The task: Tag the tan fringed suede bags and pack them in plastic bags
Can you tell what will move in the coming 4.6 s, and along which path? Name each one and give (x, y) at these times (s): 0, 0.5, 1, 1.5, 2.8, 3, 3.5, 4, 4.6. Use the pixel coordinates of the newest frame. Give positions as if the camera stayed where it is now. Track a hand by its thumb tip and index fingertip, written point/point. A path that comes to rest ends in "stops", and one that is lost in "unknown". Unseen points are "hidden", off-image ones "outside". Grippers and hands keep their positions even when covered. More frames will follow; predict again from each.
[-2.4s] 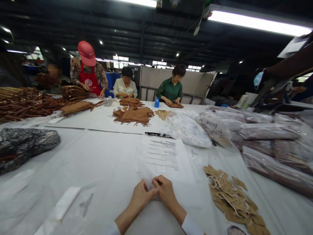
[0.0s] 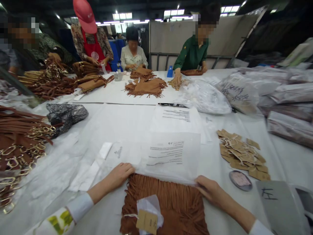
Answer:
tan fringed suede bag: (165, 210) (165, 210) (165, 210) (165, 210) outside outside (170, 228) (164, 207) (159, 232)
clear printed plastic bag: (165, 157) (168, 158) (167, 160) (164, 165) (165, 204) (164, 201) (164, 199) (161, 191) (158, 223)
left hand: (130, 173)/(133, 175) (130, 172)/(135, 174) (134, 178)/(129, 180) (133, 183)/(125, 187) outside/(120, 228) outside/(120, 228) outside/(122, 228) (122, 214)/(118, 219) outside
right hand: (198, 185)/(197, 188) (199, 193)/(195, 192) (201, 196)/(196, 197) (200, 195)/(206, 199) outside outside outside outside/(198, 225) outside

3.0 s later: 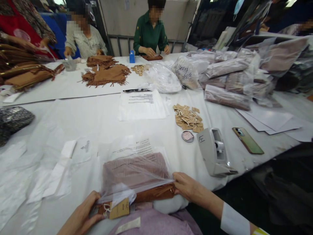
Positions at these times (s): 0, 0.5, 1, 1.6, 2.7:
tan fringed suede bag: (137, 183) (134, 179) (130, 168) (130, 187) (125, 185)
clear printed plastic bag: (134, 167) (135, 165) (132, 161) (132, 182) (121, 210)
left hand: (102, 212)/(101, 203) (103, 207)/(102, 202) (99, 192)/(97, 197) (100, 213)/(98, 220) outside
right hand: (174, 189)/(176, 189) (173, 186)/(168, 183) (164, 179)/(160, 172) (167, 194)/(161, 186) outside

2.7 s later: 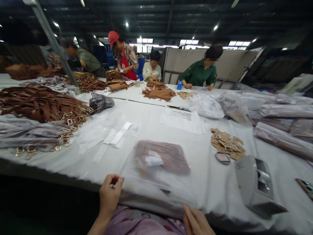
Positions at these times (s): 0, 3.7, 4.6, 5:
right hand: (186, 215)/(183, 203) (200, 193)/(193, 185) (203, 212)/(198, 208) (180, 183)/(173, 174)

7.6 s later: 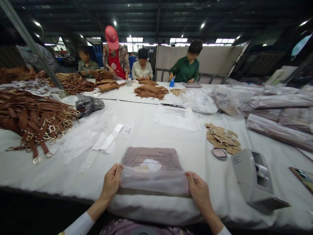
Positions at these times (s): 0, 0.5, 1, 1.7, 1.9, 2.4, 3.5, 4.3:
clear printed plastic bag: (153, 170) (152, 171) (152, 171) (151, 175) (147, 176) (148, 175) (147, 172) (146, 170)
piece of clear tape: hidden hidden hidden hidden hidden (280, 199) (193, 185) (164, 167)
left hand: (121, 165)/(122, 172) (121, 164)/(121, 169) (122, 163)/(121, 168) (176, 202)/(179, 182) (175, 201)/(180, 184) (175, 200)/(179, 184) (175, 200)/(179, 182) (175, 199)/(177, 180)
right hand: (187, 172)/(184, 176) (185, 173)/(183, 174) (184, 172)/(183, 176) (197, 174)/(197, 171) (247, 184)/(245, 181) (293, 203)/(288, 207) (195, 185)/(193, 190) (168, 168)/(170, 170)

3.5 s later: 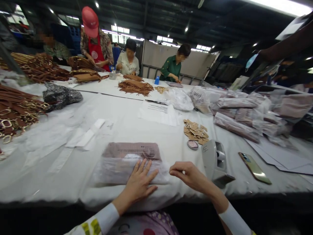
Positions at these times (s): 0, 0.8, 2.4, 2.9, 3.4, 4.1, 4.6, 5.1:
piece of clear tape: (170, 171) (146, 158) (148, 160) stops
piece of clear tape: hidden hidden hidden (233, 177) (228, 187) (128, 161) (121, 161) (122, 162)
left hand: (155, 187)/(159, 170) (154, 186)/(157, 169) (117, 175)/(119, 163) unknown
right hand: (171, 170)/(170, 175) (150, 159)/(151, 161) (232, 169)/(232, 167) (236, 176)/(234, 178) (228, 184)/(224, 190) (126, 161)/(128, 166) (116, 162)/(121, 161) (118, 161)/(120, 157)

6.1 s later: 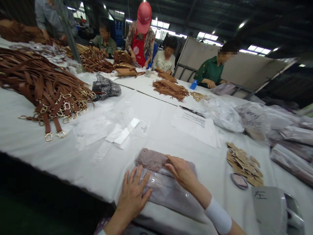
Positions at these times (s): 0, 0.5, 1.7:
tan fringed suede bag: (166, 180) (166, 180) (172, 177)
clear printed plastic bag: (166, 183) (166, 183) (171, 178)
left hand: (148, 188)/(150, 172) (147, 186)/(148, 171) (150, 167)/(143, 151)
right hand: (168, 163)/(166, 156) (197, 184)/(200, 175) (196, 186)/(207, 177)

